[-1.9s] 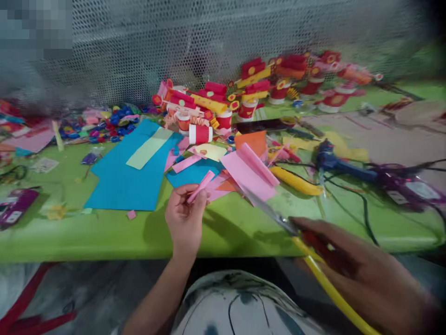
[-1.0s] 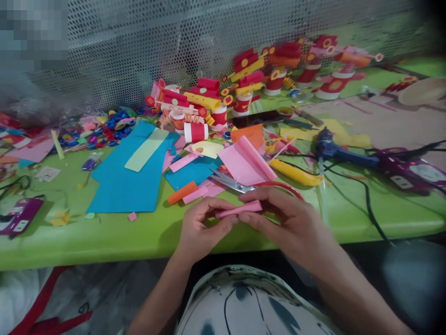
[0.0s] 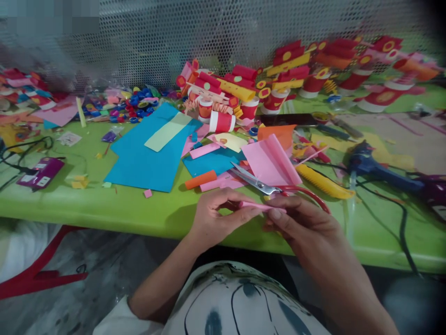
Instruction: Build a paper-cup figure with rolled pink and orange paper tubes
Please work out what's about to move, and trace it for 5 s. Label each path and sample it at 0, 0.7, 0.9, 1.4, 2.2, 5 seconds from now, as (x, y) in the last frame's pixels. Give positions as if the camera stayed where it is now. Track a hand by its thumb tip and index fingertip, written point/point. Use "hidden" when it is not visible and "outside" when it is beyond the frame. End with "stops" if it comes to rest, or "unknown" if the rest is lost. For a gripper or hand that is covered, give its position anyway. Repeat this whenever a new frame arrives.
rolled pink paper tube: (263, 207) (257, 222) (249, 219) (218, 194) (212, 176) (214, 180)
left hand: (262, 211)/(256, 205) (264, 226)/(260, 216) (246, 224)/(251, 216) (219, 193)/(219, 190) (212, 177)/(213, 178) (212, 183)/(215, 177)
right hand: (269, 210)/(270, 204) (262, 223)/(262, 221) (253, 219)/(253, 209) (271, 213)/(269, 200) (287, 219)/(274, 208) unknown

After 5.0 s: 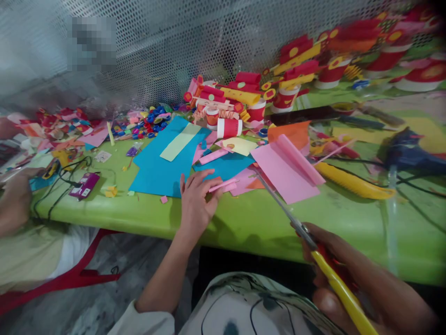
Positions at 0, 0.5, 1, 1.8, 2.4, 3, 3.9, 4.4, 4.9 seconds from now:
scissors with red and yellow handles: hidden hidden hidden (263, 192) (264, 191) (265, 192) (282, 186) (287, 212) (298, 218)
rolled pink paper tube: (223, 185) (225, 176) (195, 169) (222, 181) (227, 183) (226, 183) (218, 167) (223, 158) (240, 168)
rolled pink paper tube: (229, 188) (229, 188) (229, 188) (229, 188) hidden hidden (219, 177) (222, 173) hidden
left hand: (221, 188)/(224, 183) (221, 180)/(218, 179) (193, 175)/(189, 169) (221, 186)/(221, 176) (227, 187)/(224, 183) (225, 187)/(223, 185) (217, 174)/(213, 168) (223, 167)/(216, 161) (237, 181)/(231, 171)

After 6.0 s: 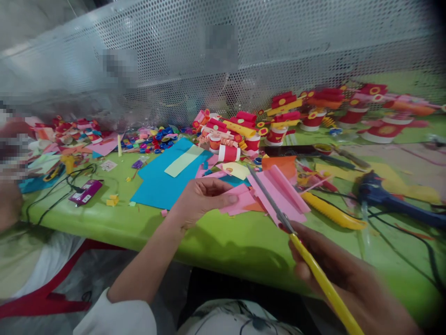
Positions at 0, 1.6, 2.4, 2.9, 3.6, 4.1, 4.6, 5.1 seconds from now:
scissors with red and yellow handles: (289, 229) outside outside outside stops
rolled pink paper tube: (236, 192) (229, 218) stops
left hand: (240, 199)/(235, 192) (202, 208)/(203, 197) (200, 203)/(199, 196) (198, 200)/(200, 195) (191, 204)/(200, 195) (189, 202)/(197, 196) (198, 199)/(202, 197) (209, 202)/(207, 191)
right hand: (289, 257)/(284, 225) outside outside unknown

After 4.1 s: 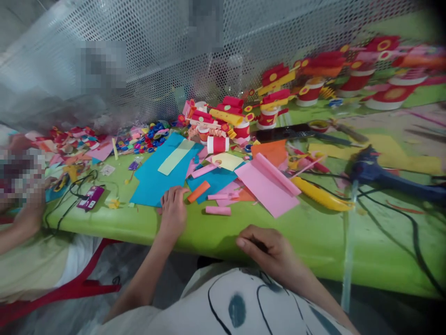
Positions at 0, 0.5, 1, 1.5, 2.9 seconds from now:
rolled orange paper tube: (199, 192) (199, 192) (201, 189) (221, 185) (241, 200)
left hand: (180, 200)/(188, 193) (188, 197)/(192, 194) (200, 197)/(198, 187) (216, 189)/(217, 182) (239, 204)/(246, 200)
right hand: (238, 238)/(241, 250) (238, 234)/(241, 247) (237, 233)/(238, 244) (250, 214)/(251, 201) (247, 203)/(247, 208)

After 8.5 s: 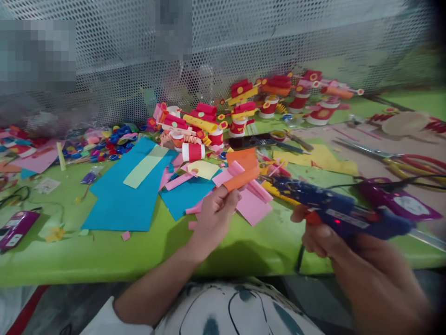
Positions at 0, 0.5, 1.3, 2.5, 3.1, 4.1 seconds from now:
blue hot glue gun: hidden (308, 223) hidden (313, 220) (319, 216) (315, 221)
left hand: (241, 189)/(246, 182) (239, 192)/(242, 205) (239, 192)/(241, 206) (239, 194)/(246, 185) stops

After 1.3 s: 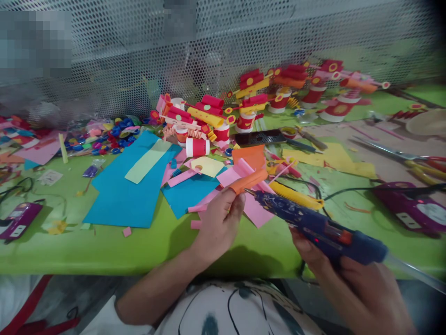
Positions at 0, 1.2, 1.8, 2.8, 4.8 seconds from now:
left hand: (246, 193)/(247, 208) (246, 195)/(254, 185) stops

